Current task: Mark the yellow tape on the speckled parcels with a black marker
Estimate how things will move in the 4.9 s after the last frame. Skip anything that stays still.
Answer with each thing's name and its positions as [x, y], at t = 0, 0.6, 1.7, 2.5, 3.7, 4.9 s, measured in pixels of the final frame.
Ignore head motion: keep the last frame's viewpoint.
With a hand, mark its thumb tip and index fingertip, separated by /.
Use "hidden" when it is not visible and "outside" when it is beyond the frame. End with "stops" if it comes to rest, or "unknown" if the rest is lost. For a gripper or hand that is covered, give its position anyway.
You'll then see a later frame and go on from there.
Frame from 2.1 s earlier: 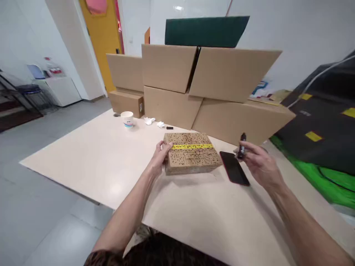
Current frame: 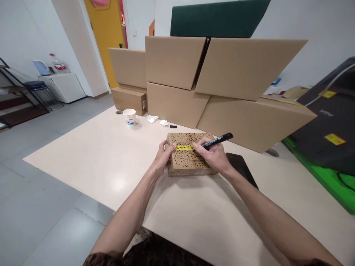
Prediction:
black marker pen: [214, 142] [215, 142] [214, 150] [225, 152] [230, 147] [223, 184]
right hand: [193, 144]/[199, 150] [192, 144]/[196, 149] [191, 148]/[196, 154] [202, 150]/[207, 156] [204, 142]/[209, 150] [226, 176]/[215, 173]

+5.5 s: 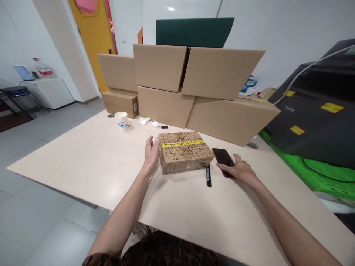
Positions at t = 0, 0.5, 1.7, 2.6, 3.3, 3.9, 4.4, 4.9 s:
black smartphone with red edge: [225, 163] [225, 164] [244, 162] [214, 168] [220, 170] [232, 162] [226, 161] [232, 166]
left hand: [157, 138]/[153, 136] [155, 142]/[146, 134] [189, 175]/[186, 161] [193, 167]/[186, 157] [194, 170]/[190, 157] [179, 171]/[175, 158] [179, 175]/[176, 162] [182, 179]/[180, 166]
right hand: [218, 163]/[234, 155] [216, 162]/[234, 153] [228, 152]/[219, 145] [199, 158]/[191, 145] [204, 166]/[199, 148] [227, 158]/[228, 157] [225, 162]/[224, 159] [201, 172]/[200, 162]

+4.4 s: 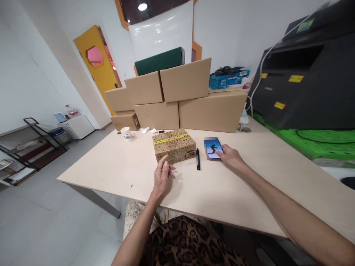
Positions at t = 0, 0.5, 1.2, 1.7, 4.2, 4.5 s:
speckled cardboard parcel with yellow tape: [173, 146] [173, 146] [173, 146] [171, 147] [173, 148] [174, 137]
black marker pen: [198, 159] [196, 158] [203, 140] hidden [202, 137] [202, 137]
left hand: [167, 162]/[168, 156] [172, 166]/[172, 158] [170, 165]/[170, 158] [151, 157]/[148, 151] [148, 143]/[159, 140] [162, 146]/[162, 138]
right hand: [218, 151]/[218, 149] [195, 162]/[194, 154] [202, 146]/[203, 142] [194, 137]/[188, 140] [188, 134]/[179, 139] [191, 133]/[182, 133]

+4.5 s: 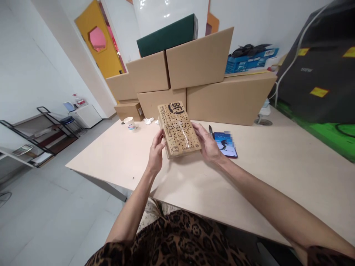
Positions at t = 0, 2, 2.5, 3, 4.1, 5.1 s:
speckled cardboard parcel with yellow tape: [179, 130] [187, 134] [186, 138] [185, 140] [192, 144] [185, 144]
left hand: [165, 139]/[165, 130] [165, 135]/[166, 137] [167, 138]/[165, 129] [170, 137]/[174, 135] [169, 145]/[171, 139] [168, 144]/[169, 133]
right hand: [199, 125]/[188, 125] [198, 125]/[197, 131] [196, 126]/[194, 132] [195, 129]/[192, 130] [205, 127]/[201, 131] [191, 127]/[183, 129]

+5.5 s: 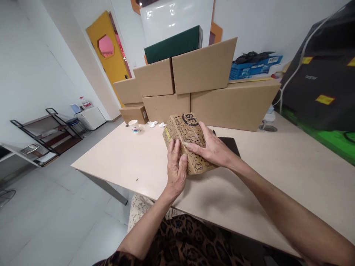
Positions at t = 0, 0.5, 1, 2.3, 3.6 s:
speckled cardboard parcel with yellow tape: [189, 143] [190, 153] [176, 148] [181, 153] [181, 153]
left hand: [186, 155]/[181, 139] [171, 151]/[155, 137] [166, 157]/[152, 131] [161, 136]/[156, 140] [169, 148]/[156, 128]
right hand: [187, 145]/[193, 123] [190, 157]/[194, 120] [191, 161]/[194, 120] [189, 140]/[189, 130] [189, 143]/[197, 120]

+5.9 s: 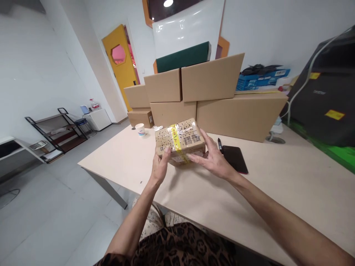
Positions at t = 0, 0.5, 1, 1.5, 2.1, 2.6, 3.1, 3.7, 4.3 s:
speckled cardboard parcel with yellow tape: [180, 142] [190, 154] [193, 157] [177, 139] [179, 142] [182, 153] stops
left hand: [168, 147]/[167, 139] [161, 146]/[171, 151] [183, 161]/[170, 139] [162, 139]/[162, 133] [172, 151]/[159, 139] [167, 148]/[165, 145] [179, 166]/[177, 153] stops
right hand: [189, 155]/[196, 127] [199, 146]/[199, 128] [214, 131]/[201, 132] [191, 154]/[190, 137] [203, 142]/[193, 144] [208, 144]/[205, 145] [222, 148]/[220, 151] [227, 148]/[222, 153] unknown

